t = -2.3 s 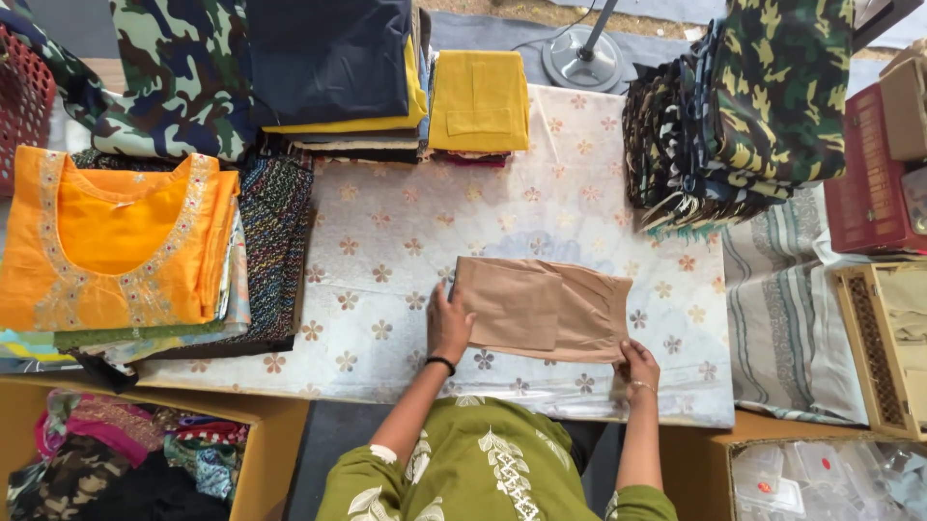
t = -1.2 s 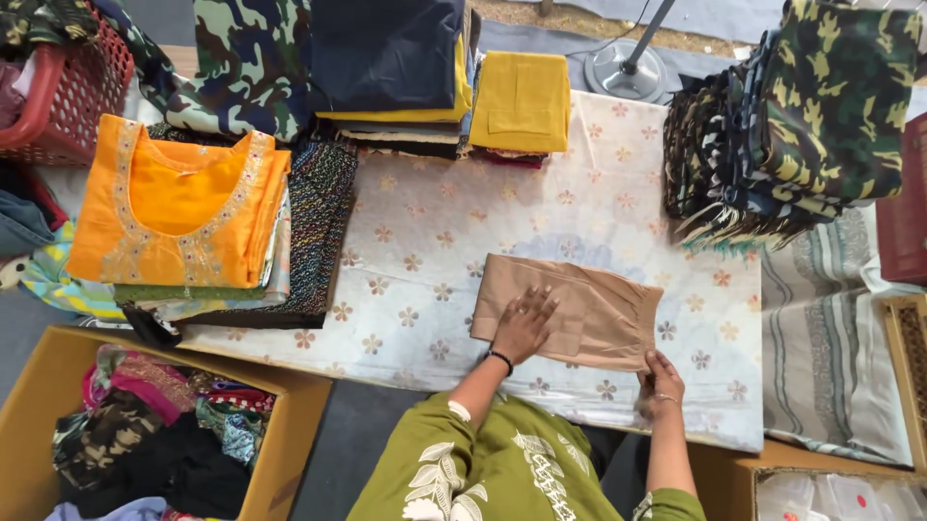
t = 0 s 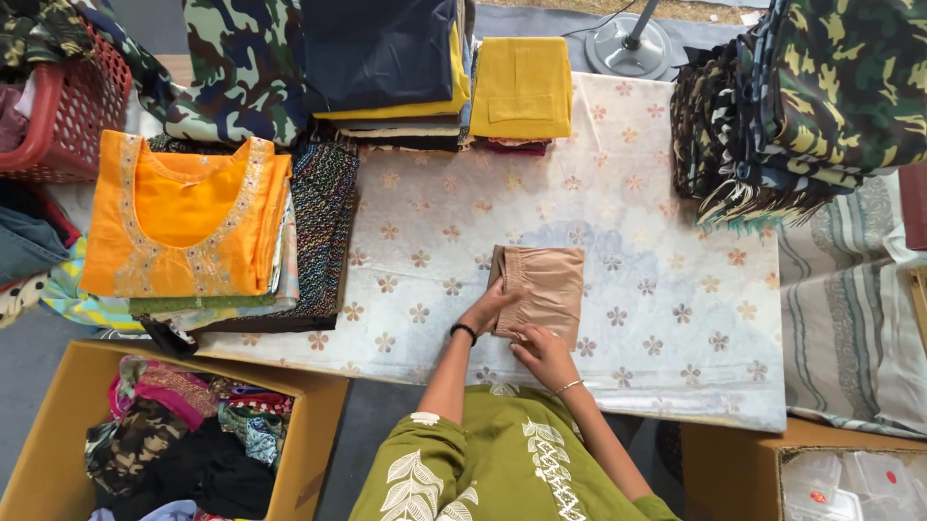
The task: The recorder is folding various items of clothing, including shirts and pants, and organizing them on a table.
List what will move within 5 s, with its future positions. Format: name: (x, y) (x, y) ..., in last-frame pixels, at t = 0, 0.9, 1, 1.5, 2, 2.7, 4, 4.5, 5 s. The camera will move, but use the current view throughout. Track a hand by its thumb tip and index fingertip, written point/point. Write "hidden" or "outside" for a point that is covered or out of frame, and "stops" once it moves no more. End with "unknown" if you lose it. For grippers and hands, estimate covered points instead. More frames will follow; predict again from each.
folded tan pants: (539, 295) (569, 252) (563, 259) (567, 269) (555, 280) (571, 262) (631, 199) (569, 275) (569, 277)
left hand: (509, 277)/(522, 274) (513, 249)/(542, 256) (498, 254)/(533, 260) (520, 274)/(514, 259) (539, 247)/(529, 220) (550, 224)/(543, 218) (574, 213)/(577, 210) (537, 296)/(539, 288) (541, 278)/(532, 246)
right hand: (514, 346)/(514, 325) (559, 287)/(552, 253) (555, 310)/(542, 279) (544, 319)/(541, 296) (595, 267)/(619, 258) (627, 250)/(626, 244) (641, 246)/(643, 238) (586, 309)/(588, 292) (586, 296)/(596, 281)

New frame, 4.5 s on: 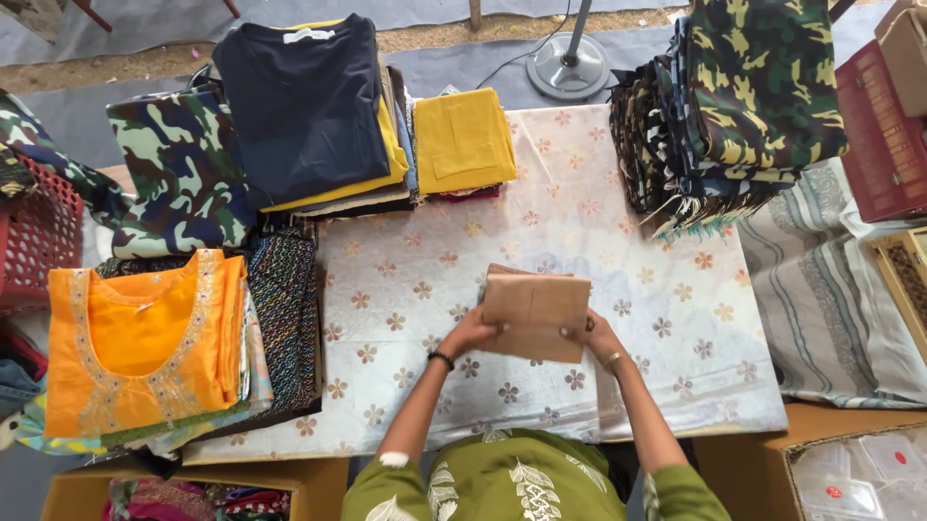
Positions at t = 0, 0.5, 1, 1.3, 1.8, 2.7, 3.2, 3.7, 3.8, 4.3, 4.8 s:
folded tan pants: (535, 313) (536, 314) (536, 313) (530, 309) (522, 300) (453, 153) (465, 130) stops
left hand: (509, 336)/(511, 326) (511, 318)/(496, 287) (532, 321)/(531, 290) (516, 312)/(501, 284) (500, 288)/(486, 279) (454, 221)/(439, 191) (451, 374)/(442, 348) (450, 381)/(437, 359) (444, 385)/(432, 362) (213, 464)/(209, 462) (187, 480)/(168, 502)
right hand: (559, 341)/(559, 322) (558, 326)/(567, 307) (532, 317)/(534, 289) (552, 310)/(570, 286) (549, 286)/(557, 281) (499, 173)/(516, 140) (558, 340)/(564, 312) (548, 325)/(556, 299) (548, 321)/(556, 295) (548, 339)/(549, 330) (541, 357)/(543, 344)

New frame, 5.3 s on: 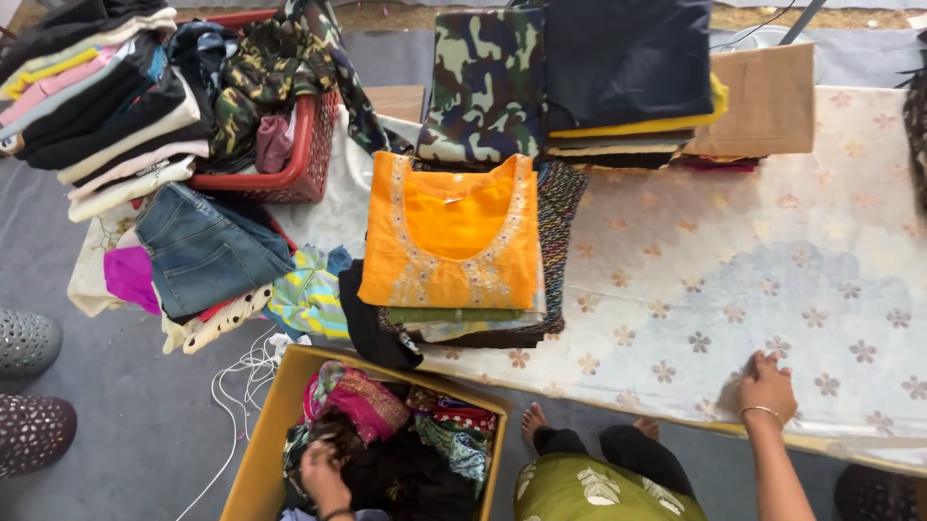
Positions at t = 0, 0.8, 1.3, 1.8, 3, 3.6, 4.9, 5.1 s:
brown camouflage pants: (330, 439) (842, 411) (829, 310) outside outside (787, 271) (692, 285) (719, 283)
left hand: (321, 436)/(323, 442) outside (760, 406)/(737, 368) (668, 270)/(683, 249) outside (630, 264)/(587, 258) (684, 346)/(670, 330) (683, 355)/(666, 344)
right hand: (756, 371)/(757, 350) (710, 366)/(706, 310) outside/(920, 232) outside outside (885, 410)/(885, 396) (782, 387)/(752, 368) (801, 327)/(779, 302)

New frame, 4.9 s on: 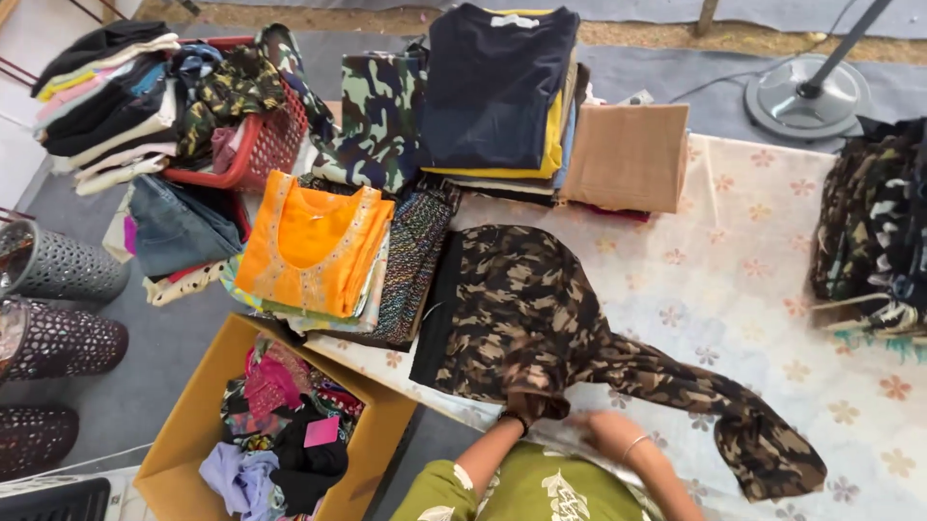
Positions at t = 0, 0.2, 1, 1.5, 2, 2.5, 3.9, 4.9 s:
brown camouflage pants: (558, 333) (559, 338) (599, 328) (600, 327) (594, 332) (604, 338) (620, 351) (612, 342)
left hand: (552, 389)/(547, 370) (557, 397)/(550, 383) (559, 377)/(551, 346) (556, 376)/(550, 344) (492, 368)/(471, 349) stops
right hand: (576, 447)/(557, 422) (604, 395)/(595, 367) (880, 424)/(908, 422) (765, 447)/(806, 463) (705, 404)/(711, 378) outside outside (857, 440)/(876, 438)

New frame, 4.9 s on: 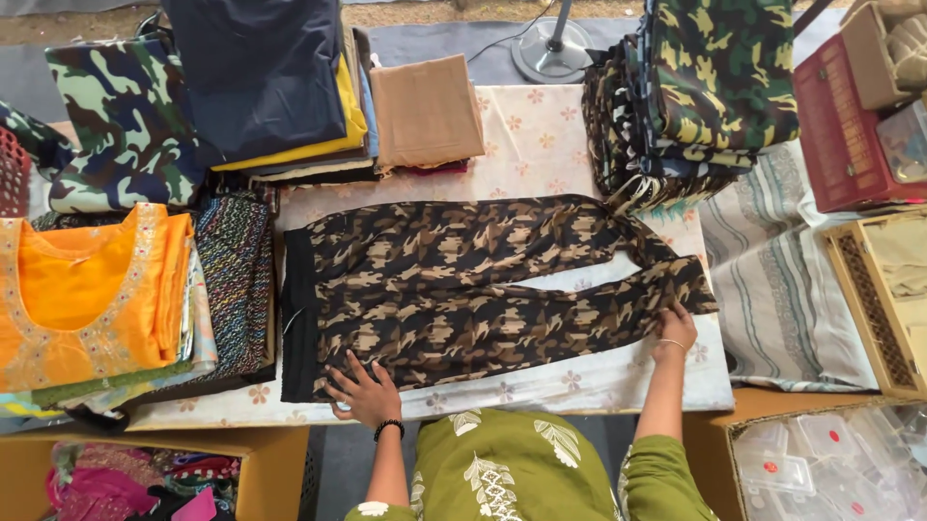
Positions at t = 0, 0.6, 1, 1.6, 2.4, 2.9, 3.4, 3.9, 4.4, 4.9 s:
brown camouflage pants: (471, 294) (473, 301) (469, 298) (477, 296) (503, 303) (505, 307) (493, 311) stops
left hand: (373, 363)/(347, 351) (365, 372)/(339, 355) (360, 371)/(334, 355) (360, 370)/(335, 354) (360, 368)/(335, 352) (363, 353)/(348, 341) (394, 312)/(387, 276) (412, 279)/(403, 269) (448, 266)/(445, 238) (414, 258)/(412, 231)
right hand: (665, 309)/(675, 303) (725, 358)/(730, 361) (644, 288)/(652, 272) (682, 257)/(692, 253) (766, 228)/(764, 240) (721, 250)/(733, 246) (644, 269)/(669, 261) (607, 252)/(641, 241) (515, 253)/(528, 225) (510, 254)/(524, 226)

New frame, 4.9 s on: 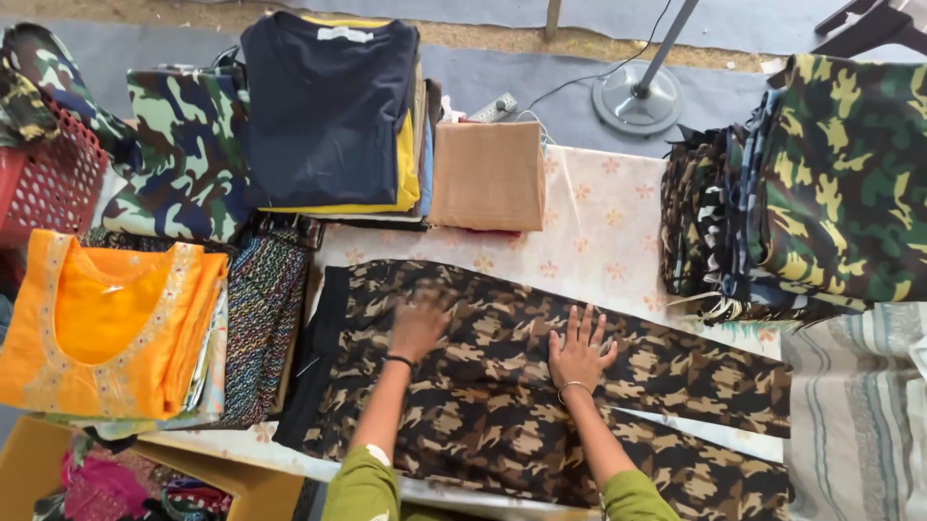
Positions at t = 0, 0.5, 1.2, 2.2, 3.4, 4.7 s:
brown camouflage pants: (514, 388) (514, 388) (534, 370) (524, 377) (517, 375) (531, 385)
left hand: (449, 316)/(452, 288) (363, 288)/(349, 269) (308, 422)/(279, 424) (300, 439)/(302, 454) (311, 414)/(323, 392) (372, 352)/(363, 323)
right hand: (553, 331)/(574, 303) (557, 327)/(576, 300) (423, 296)/(433, 266) (377, 259)/(378, 248) (359, 256)/(363, 251) (612, 407)/(633, 381)

